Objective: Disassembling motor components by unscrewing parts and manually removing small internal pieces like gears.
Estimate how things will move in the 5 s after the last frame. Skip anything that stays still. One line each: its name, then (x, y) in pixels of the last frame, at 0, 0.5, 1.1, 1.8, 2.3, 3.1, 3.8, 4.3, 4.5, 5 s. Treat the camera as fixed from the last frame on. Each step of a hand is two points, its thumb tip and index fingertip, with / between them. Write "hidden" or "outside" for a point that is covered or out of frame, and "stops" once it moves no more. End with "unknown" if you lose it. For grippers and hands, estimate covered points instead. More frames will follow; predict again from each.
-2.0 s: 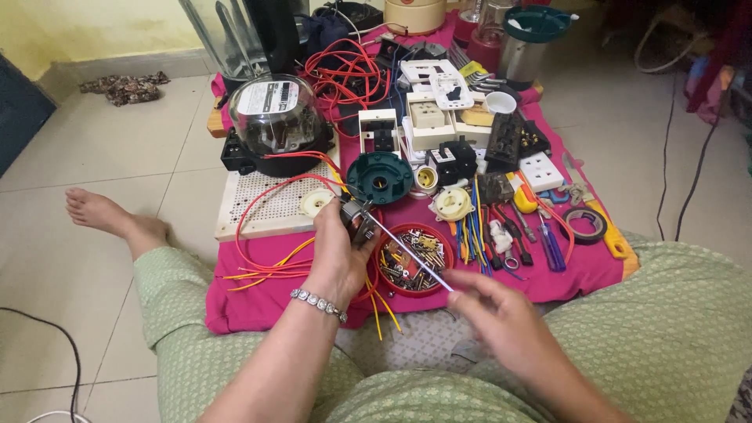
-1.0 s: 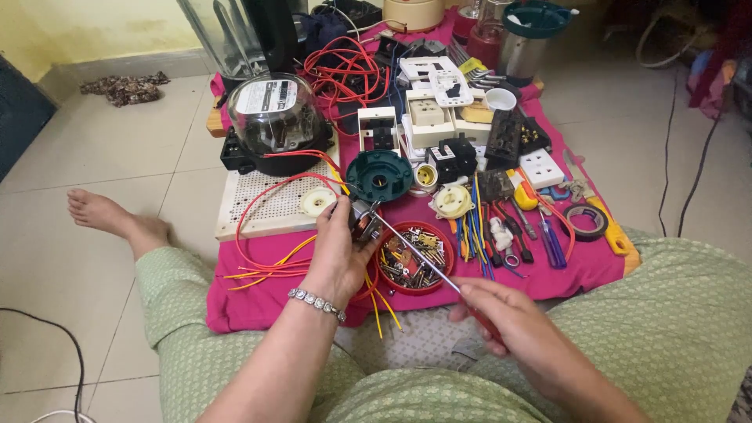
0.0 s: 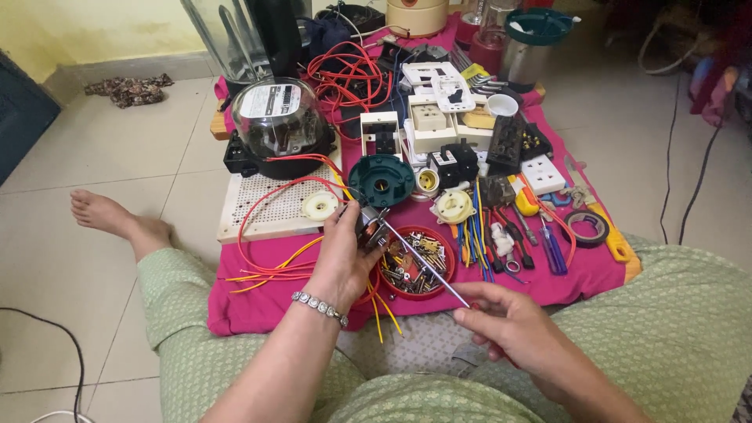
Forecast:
red-handled screwdriver: (456, 294) (452, 297) (455, 295) (452, 302) (456, 302) (457, 304) (457, 304) (455, 252) (441, 245) (435, 240)
small motor rotor assembly: (374, 231) (375, 234) (376, 231) (378, 230) (381, 232) (380, 234) (381, 233) (382, 227) (387, 230) (390, 232)
grey stator with copper coils: (368, 219) (370, 220) (371, 218) (374, 220) (377, 221) (377, 222) (378, 221) (378, 216) (383, 220) (388, 222)
metal motor end bracket: hidden hidden hidden (353, 208) (355, 209) (356, 209) (355, 209) (357, 206) (361, 207) (368, 208)
left hand: (354, 205)/(351, 202) (356, 206)/(354, 202) (357, 204)/(356, 199) (363, 204)/(360, 201) (366, 205)/(361, 201) (368, 206)/(362, 203) (366, 204)/(361, 202) (365, 194)/(358, 204) (371, 195)/(361, 205) (380, 197)/(366, 201)
right hand: (458, 316)/(452, 294) (455, 319)/(448, 297) (468, 305)/(452, 299) (463, 312)/(450, 312) (458, 298)/(447, 311) (449, 300)/(444, 303) (442, 297)/(440, 298) (428, 243)/(428, 246) (410, 227)/(412, 228) (402, 231)/(407, 231)

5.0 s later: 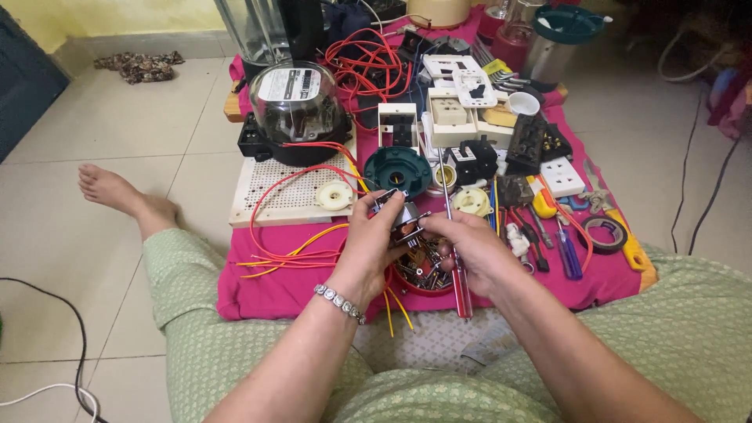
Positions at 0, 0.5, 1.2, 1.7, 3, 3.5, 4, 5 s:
red-handled screwdriver: (452, 235) (452, 246) (452, 246) (475, 292) (460, 302) (464, 302) (466, 304) (478, 269)
small motor rotor assembly: (407, 224) (408, 229) (396, 225) (382, 221) (391, 221) (397, 224) stops
grey stator with copper coils: (404, 214) (407, 219) (393, 212) (377, 216) (385, 214) (391, 217) stops
left hand: (399, 189)/(382, 192) (404, 193)/(388, 195) (384, 188)/(371, 194) (369, 192)/(378, 194) (385, 196)/(381, 192) (393, 201)/(384, 192) (397, 203)/(387, 195) (406, 195)/(381, 192)
right hand: (420, 224)/(424, 225) (425, 228)/(431, 229) (432, 245)/(425, 236) (475, 296)/(460, 276) (460, 300)/(443, 295) (460, 303)/(457, 302) (462, 285)/(437, 292) (448, 240)/(445, 244)

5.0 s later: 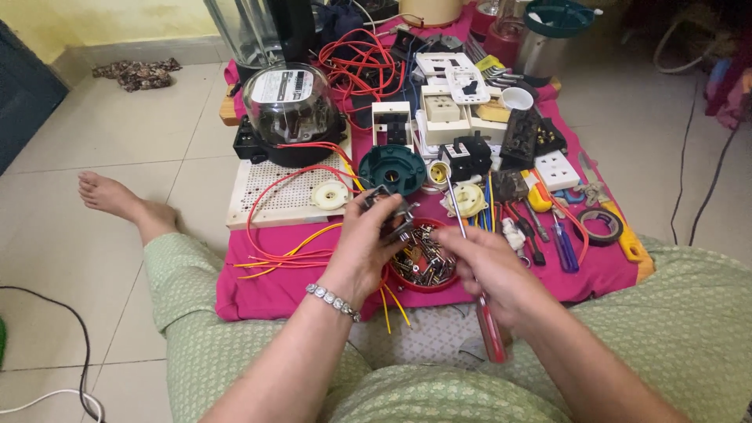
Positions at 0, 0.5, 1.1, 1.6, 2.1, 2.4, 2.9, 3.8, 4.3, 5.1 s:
red-handled screwdriver: (472, 264) (453, 246) (465, 243) (450, 241) (446, 248) (448, 253) (446, 251) (450, 260) (446, 263) (459, 267)
small motor rotor assembly: (396, 222) (399, 224) (362, 218) (365, 217) (387, 218) (395, 214) (412, 208) (416, 234) (413, 238) (426, 239)
grey stator with copper coils: (391, 214) (391, 215) (356, 212) (358, 211) (380, 209) (390, 204) (413, 203) (414, 236) (411, 240) (426, 239)
metal motor end bracket: (375, 196) (378, 195) (338, 194) (339, 196) (362, 191) (370, 191) (388, 191) (396, 212) (393, 215) (360, 189)
left hand: (399, 191)/(375, 190) (407, 198)/(378, 187) (353, 185)/(337, 194) (356, 185)/(339, 195) (387, 183)/(363, 185) (384, 183)/(362, 185) (394, 183)/(382, 184) (410, 197)/(408, 208) (399, 193)/(399, 216) (361, 187)/(361, 207)
right hand: (442, 236)/(439, 240) (417, 221)/(419, 224) (434, 237)/(433, 236) (423, 242)/(425, 244) (414, 213)/(412, 229) (404, 213)/(409, 225) (408, 214)/(415, 227) (417, 213)/(422, 225) (413, 216)/(420, 229) (433, 208)/(421, 234)

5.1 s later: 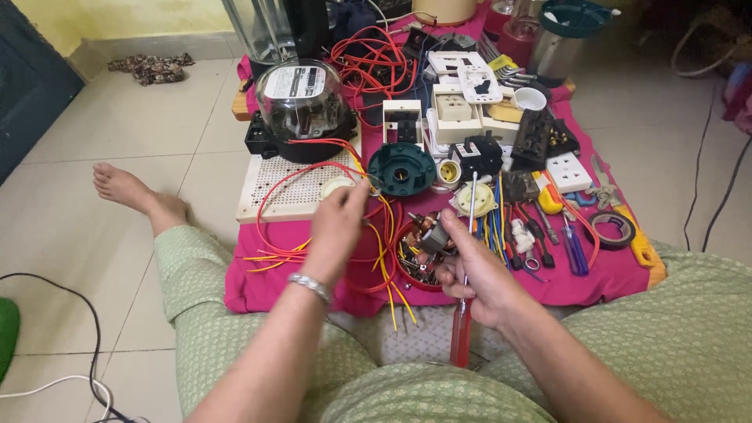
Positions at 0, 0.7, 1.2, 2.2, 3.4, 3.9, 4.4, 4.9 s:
red-handled screwdriver: (466, 268) (465, 269) (468, 272) (470, 251) (479, 260) (496, 259) (488, 247) (482, 175)
small motor rotor assembly: (434, 239) (433, 237) (435, 237) (440, 213) (442, 213) (457, 212) (450, 198) (439, 144)
grey stator with copper coils: (434, 239) (433, 237) (435, 238) (439, 215) (440, 205) (408, 190) (378, 152) (358, 147)
metal motor end bracket: (369, 187) (347, 222) (345, 226) (387, 167) (404, 168) stops
left hand: (370, 184)/(369, 205) (342, 228)/(336, 217) (335, 228)/(331, 221) (384, 164)/(369, 155) (455, 227)/(438, 194) (423, 198)/(397, 180) (395, 167)/(379, 139) (378, 152)/(352, 139)
right hand: (442, 207)/(429, 234) (442, 204)/(424, 234) (449, 203)/(434, 229) (455, 183)/(434, 214) (460, 202)/(442, 225) (482, 200)/(464, 221) (477, 191)/(464, 215) (457, 142)/(456, 158)

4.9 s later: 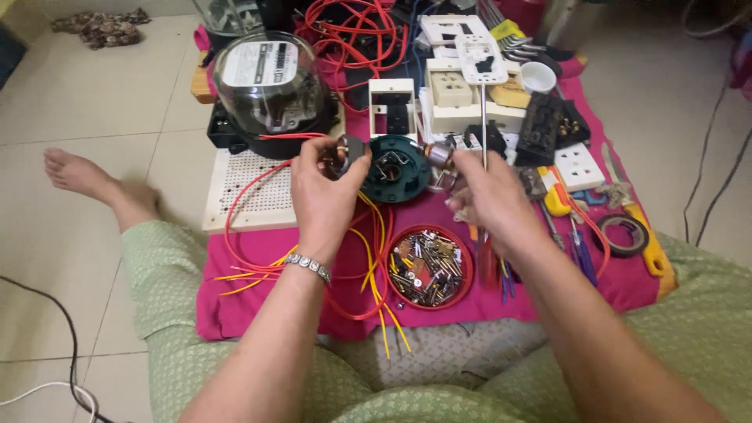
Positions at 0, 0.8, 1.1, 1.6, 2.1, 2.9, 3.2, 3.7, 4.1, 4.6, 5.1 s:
red-handled screwdriver: (485, 188) (442, 165) (450, 169) (453, 169) (453, 178) (490, 227) (497, 227) (495, 230) (526, 220) (535, 223) (547, 236)
small motor rotor assembly: (438, 154) (404, 175) (406, 174) (413, 170) (410, 167) (404, 182) stops
grey stator with copper coils: (345, 156) (359, 159) (374, 166) (385, 169) (383, 164) (396, 181) stops
flat cream plastic disc: (318, 212) (318, 212) (318, 212) (318, 212) (318, 212) (326, 212) (322, 193) (376, 157) (366, 168) (361, 275) (343, 312)
cream plastic gear housing: hidden hidden hidden hidden hidden hidden hidden hidden (479, 208) (483, 216) (498, 214)
left hand: (369, 161)/(339, 144) (382, 167)/(354, 147) (395, 183)/(377, 151) (405, 185)/(377, 155) (395, 185)/(374, 152) (318, 204)/(307, 200) (301, 178)/(297, 175) (361, 159)/(362, 151) (347, 169)/(337, 157) (351, 249)/(353, 241) (362, 233)/(361, 220)
right hand: (459, 151)/(456, 166) (418, 162)/(414, 157) (422, 168)/(417, 156) (425, 172)/(423, 156) (426, 180)/(420, 157) (455, 222)/(454, 208) (463, 223)/(459, 211) (460, 221)/(456, 209) (501, 212)/(504, 197) (503, 212)/(511, 206) (501, 213)/(517, 212)

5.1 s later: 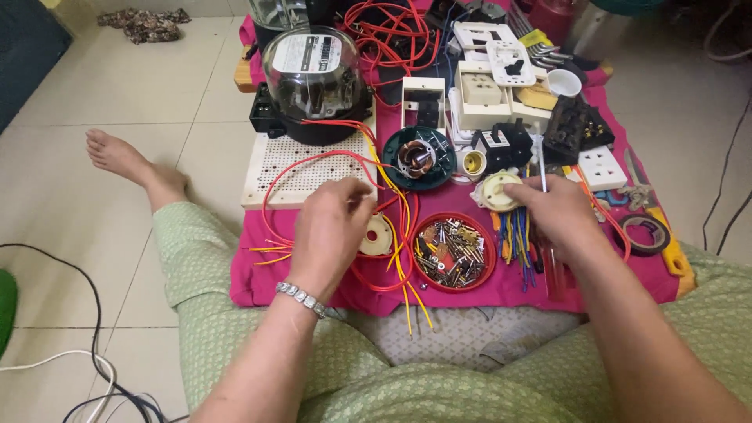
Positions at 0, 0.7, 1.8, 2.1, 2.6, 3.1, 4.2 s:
red-handled screwdriver: (548, 215) (484, 218) (473, 230) (471, 237) (461, 232) (473, 244) (466, 235)
cream plastic gear housing: (502, 190) (433, 205) (431, 229) (425, 225) (425, 228) (429, 221) (417, 228)
left hand: (371, 205)/(370, 195) (447, 217)/(431, 182) (420, 215)/(421, 208) (414, 212)/(425, 211) (412, 207)/(423, 205) (356, 176)/(358, 194) (342, 236)/(341, 234)
right hand: (504, 193)/(519, 194) (441, 184)/(441, 184) (416, 231)/(433, 211) (413, 243)/(429, 209) (413, 248)/(429, 214) (431, 208)/(430, 206) (431, 218)/(431, 208)

